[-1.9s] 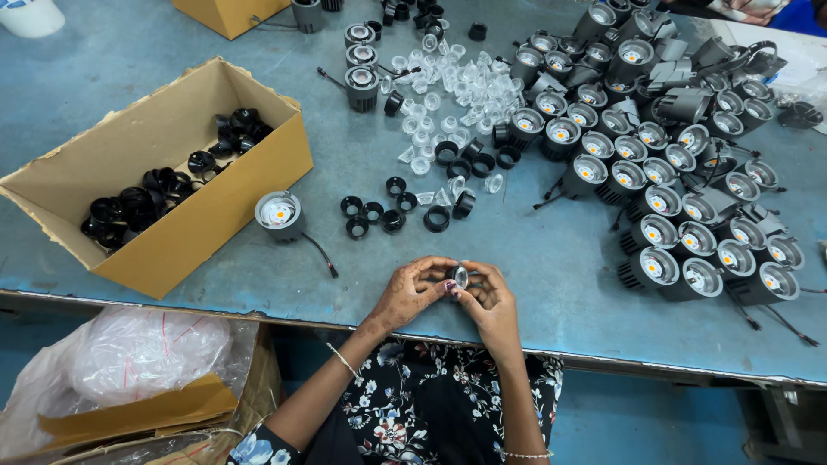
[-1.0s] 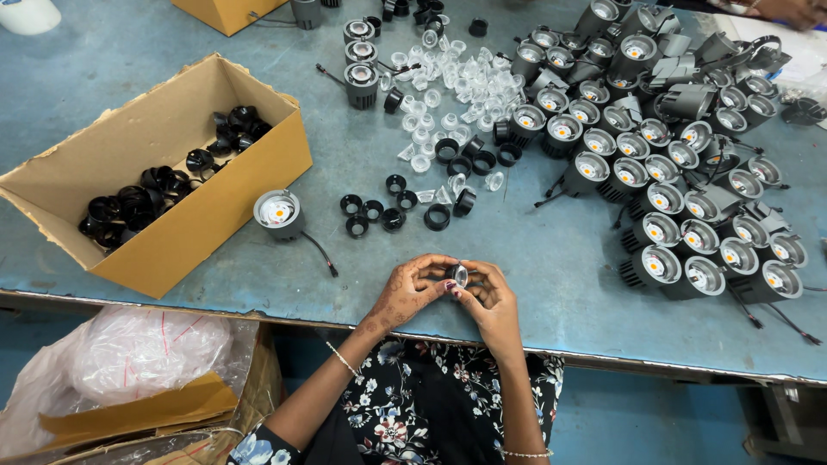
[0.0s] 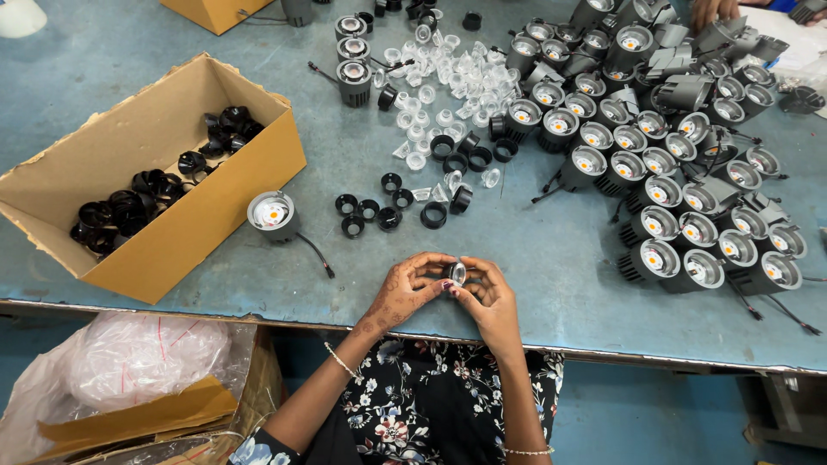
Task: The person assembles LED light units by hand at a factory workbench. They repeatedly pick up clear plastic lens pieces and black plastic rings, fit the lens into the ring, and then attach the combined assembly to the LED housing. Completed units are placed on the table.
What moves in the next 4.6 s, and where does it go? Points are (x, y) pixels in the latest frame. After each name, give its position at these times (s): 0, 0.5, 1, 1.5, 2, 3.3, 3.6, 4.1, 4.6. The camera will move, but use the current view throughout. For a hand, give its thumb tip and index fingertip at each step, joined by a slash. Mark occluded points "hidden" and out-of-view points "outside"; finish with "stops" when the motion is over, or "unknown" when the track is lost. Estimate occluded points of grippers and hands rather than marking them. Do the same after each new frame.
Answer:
left hand: (449, 284)/(453, 261) (450, 284)/(454, 263) (449, 285)/(455, 260) (449, 286)/(454, 260) (448, 285)/(453, 259) (453, 287)/(456, 264) (451, 287)/(455, 264) (449, 288)/(453, 262) (429, 203)/(409, 162)

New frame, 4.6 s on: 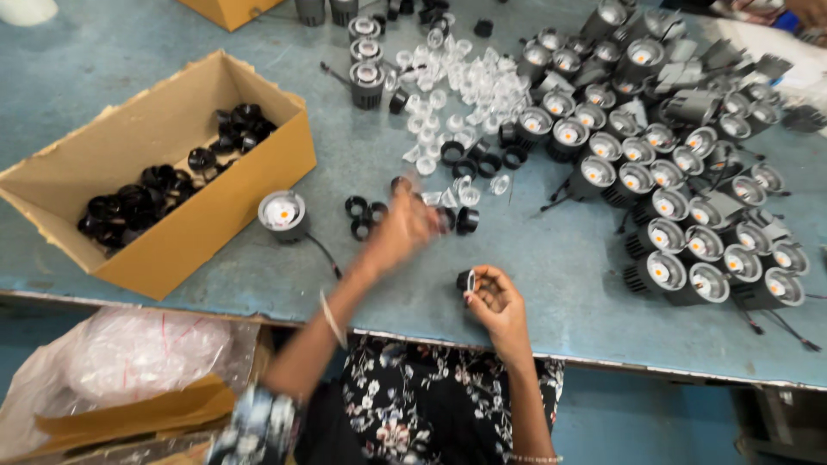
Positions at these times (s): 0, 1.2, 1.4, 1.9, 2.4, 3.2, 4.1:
left hand: (436, 212)/(417, 169) (369, 109)/(371, 74) (369, 111)/(369, 71) (366, 111)/(369, 70) (367, 102)/(372, 69) (454, 292)/(462, 270) (452, 298)/(462, 274)

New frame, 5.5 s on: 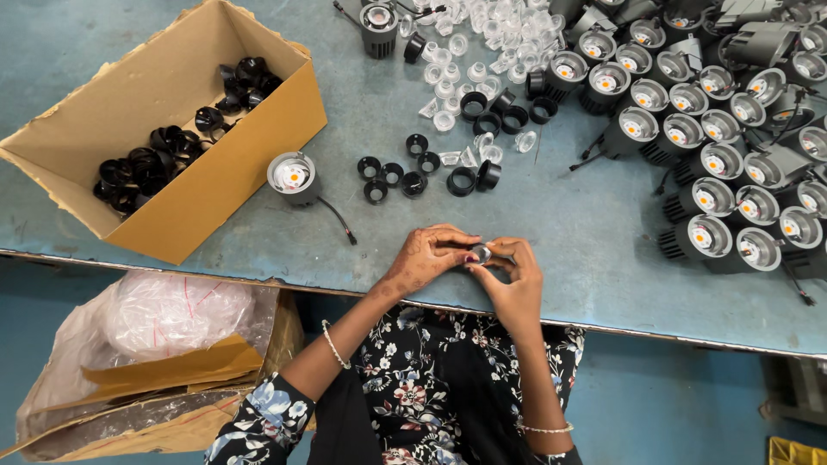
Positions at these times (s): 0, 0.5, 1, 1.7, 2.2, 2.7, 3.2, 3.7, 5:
black ring with clear lens: (478, 254) (477, 257) (476, 259) (478, 258) (476, 259) (486, 251) (483, 254) (482, 262) (687, 287)
left hand: (470, 258)/(477, 240) (470, 262)/(477, 247) (471, 264)/(476, 250) (472, 263)/(480, 249) (471, 262)/(478, 250) (473, 261)/(479, 243) (473, 262)/(482, 246) (476, 265)/(478, 255) (671, 259)/(666, 219)
right hand: (471, 266)/(487, 249) (475, 264)/(481, 246) (478, 267)/(485, 253) (481, 268)/(489, 255) (478, 267)/(489, 257) (486, 261)/(493, 244) (486, 262)/(490, 247) (479, 269)/(487, 256) (691, 281)/(701, 274)

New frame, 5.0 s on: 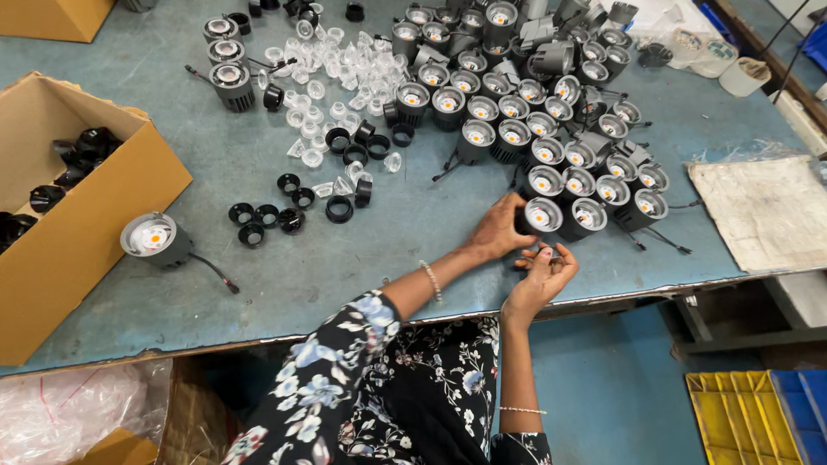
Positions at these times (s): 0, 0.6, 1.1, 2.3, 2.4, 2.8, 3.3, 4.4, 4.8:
black ring with clear lens: (548, 258) (534, 249) (518, 251) (450, 261) (427, 275) (400, 303) (370, 312) (379, 311) (378, 308)
grey LED housing with wire: (538, 217) (417, 245) (358, 296) (361, 310) (365, 311) (369, 309) stops
left hand: (537, 237)/(525, 205) (423, 272)/(416, 226) (383, 319)/(379, 270) (391, 335)/(383, 285) (394, 334)/(384, 285) stops
right hand: (548, 252)/(556, 245) (524, 247)/(541, 238) (530, 247)/(533, 237) (479, 268)/(478, 252) (459, 282)/(449, 263) (428, 313)/(417, 285) (384, 327)/(391, 298) (387, 323)/(394, 299) (385, 319)/(396, 295)

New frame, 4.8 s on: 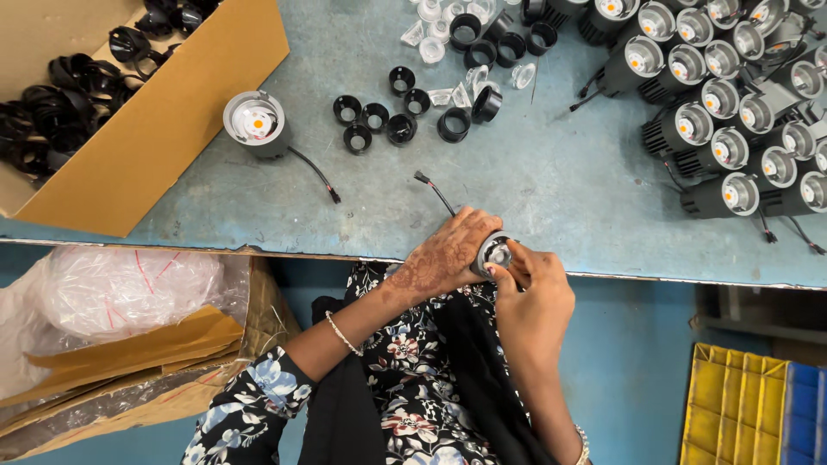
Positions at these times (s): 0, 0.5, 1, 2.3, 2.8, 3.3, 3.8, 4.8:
black ring with clear lens: (499, 256) (495, 245) (491, 245) outside outside stops
grey LED housing with wire: (492, 254) (486, 245) (482, 243) outside outside stops
grey LED housing with wire: (680, 128) (680, 128) (680, 128) (680, 128) (680, 128) (656, 131) (612, 122) (495, 234)
left hand: (494, 278)/(497, 226) (497, 269)/(488, 216) (491, 268)/(483, 216) outside (618, 62)/(651, 19) (659, 155)/(661, 101) (630, 152)/(618, 105) (512, 263)/(521, 212)
right hand: (494, 265)/(511, 242) (495, 259)/(506, 230) (499, 260)/(499, 229) (577, 183)/(571, 182) (580, 182)/(575, 182) (578, 186)/(572, 184) (593, 180)/(587, 177) (596, 184)/(599, 179)

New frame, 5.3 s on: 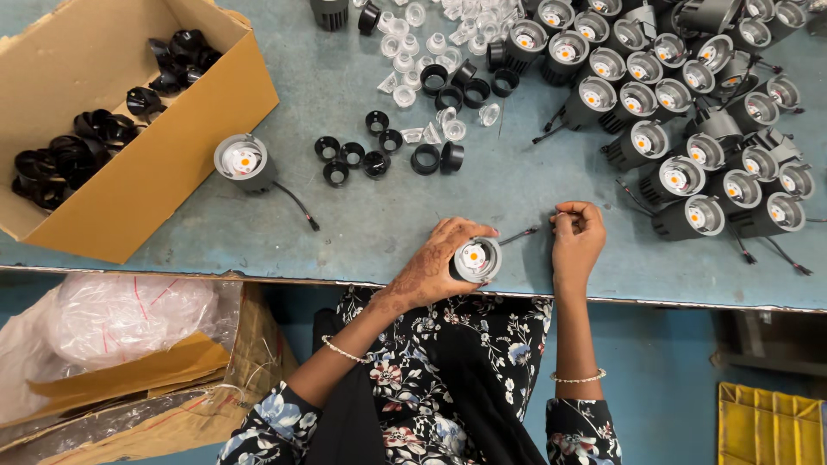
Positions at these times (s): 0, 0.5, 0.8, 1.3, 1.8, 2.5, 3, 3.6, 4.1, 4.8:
grey LED housing with wire: (474, 260) (467, 243) stops
black plastic ring: (351, 154) (351, 154) (351, 154) (351, 171) (349, 168) (447, 278) (447, 281) (470, 287) (472, 294) (486, 291)
clear plastic lens: hidden hidden hidden (441, 127) (447, 119) (471, 284) (475, 290) (488, 291) (482, 297) (491, 288)
left hand: (484, 288)/(494, 236) (418, 194)/(385, 148) (363, 174)/(357, 158) (366, 170)/(360, 157) (369, 160)/(359, 152) (454, 278)/(464, 247) (440, 284)/(447, 262) (458, 295)/(473, 265) (460, 312)/(477, 272) (460, 306)/(476, 287)
right hand: (562, 213)/(559, 210) (557, 215)/(555, 210) (550, 209)/(548, 202) (440, 124)/(454, 123) (450, 111)/(458, 115) (476, 280)/(469, 264) (468, 305)/(470, 270) (481, 317)/(495, 272) (478, 321)/(492, 278) (489, 301)/(487, 263)

